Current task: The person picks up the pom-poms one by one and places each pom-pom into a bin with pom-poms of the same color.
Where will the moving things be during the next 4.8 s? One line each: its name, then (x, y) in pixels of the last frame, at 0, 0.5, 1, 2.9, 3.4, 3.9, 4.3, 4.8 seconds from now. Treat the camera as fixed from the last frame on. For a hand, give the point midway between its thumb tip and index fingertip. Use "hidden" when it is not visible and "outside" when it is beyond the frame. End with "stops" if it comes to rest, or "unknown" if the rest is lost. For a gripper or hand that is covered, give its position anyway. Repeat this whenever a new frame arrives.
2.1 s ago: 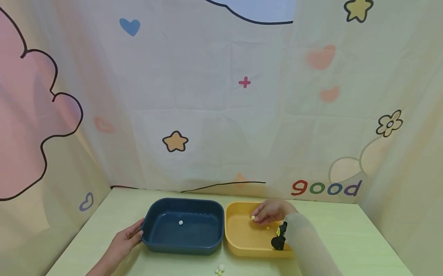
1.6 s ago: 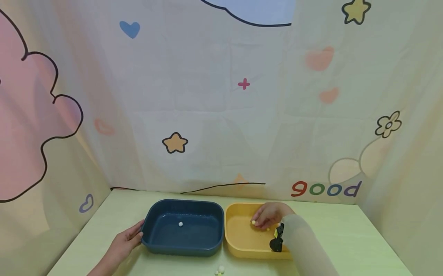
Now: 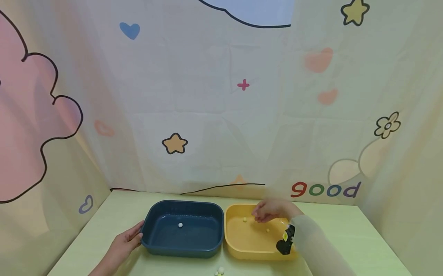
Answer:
white pom-pom: hidden hidden hidden hidden hidden hidden (219, 261) (213, 237)
right hand: (254, 211) (254, 205) (247, 230) unknown

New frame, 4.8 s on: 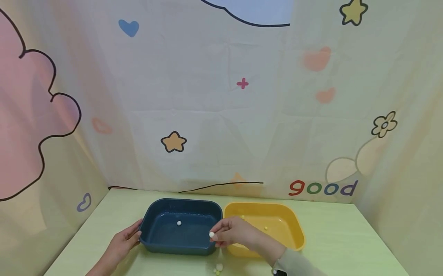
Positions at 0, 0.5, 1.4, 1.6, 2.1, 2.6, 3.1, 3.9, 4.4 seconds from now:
white pom-pom: (212, 235) (203, 217) (195, 205) (195, 205) (193, 208) (192, 215) (193, 220) (194, 226) (194, 229)
right hand: (214, 230) (207, 214) (200, 202) (200, 202) (198, 205) (197, 211) (197, 215) (198, 221) (199, 221)

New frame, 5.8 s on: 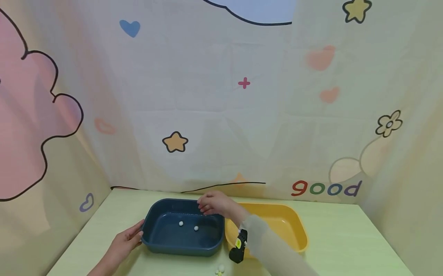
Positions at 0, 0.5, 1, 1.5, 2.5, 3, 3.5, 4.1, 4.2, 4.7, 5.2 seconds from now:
yellow pom-pom: hidden hidden hidden hidden hidden hidden hidden (229, 275) (232, 275) (244, 263) (251, 239)
right hand: (203, 198) (210, 208) (218, 231) (223, 254) (225, 274) (224, 274) (224, 275) (230, 267) (234, 265) (244, 254) (250, 233)

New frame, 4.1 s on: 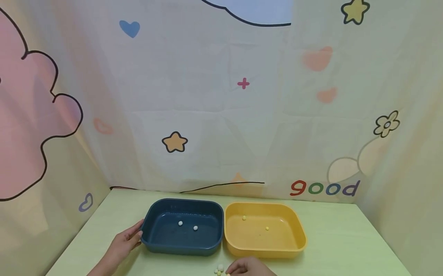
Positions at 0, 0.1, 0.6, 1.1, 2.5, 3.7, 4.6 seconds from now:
yellow pom-pom: (228, 274) (231, 274) (242, 262) (248, 238) (255, 211) (251, 222) (237, 220)
right hand: (230, 266) (233, 264) (243, 253) (249, 233) (256, 207) (252, 218) (251, 221)

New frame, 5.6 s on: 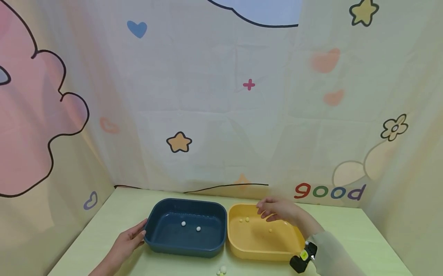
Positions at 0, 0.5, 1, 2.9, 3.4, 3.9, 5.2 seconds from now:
right hand: (257, 203) (255, 219) (245, 245) unknown

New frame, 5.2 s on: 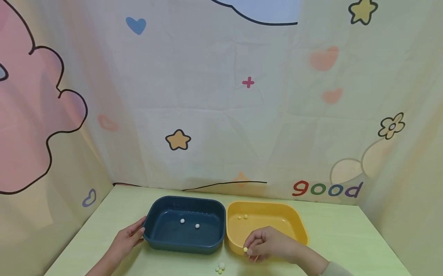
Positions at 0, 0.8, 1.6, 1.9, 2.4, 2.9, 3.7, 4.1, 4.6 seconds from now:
yellow pom-pom: (245, 249) (258, 218) (260, 198) (258, 202) (258, 206) (255, 212) (252, 221) (251, 224) (251, 227)
right hand: (246, 243) (258, 214) (260, 197) (258, 199) (258, 203) (256, 208) (253, 216) (252, 220) (252, 223)

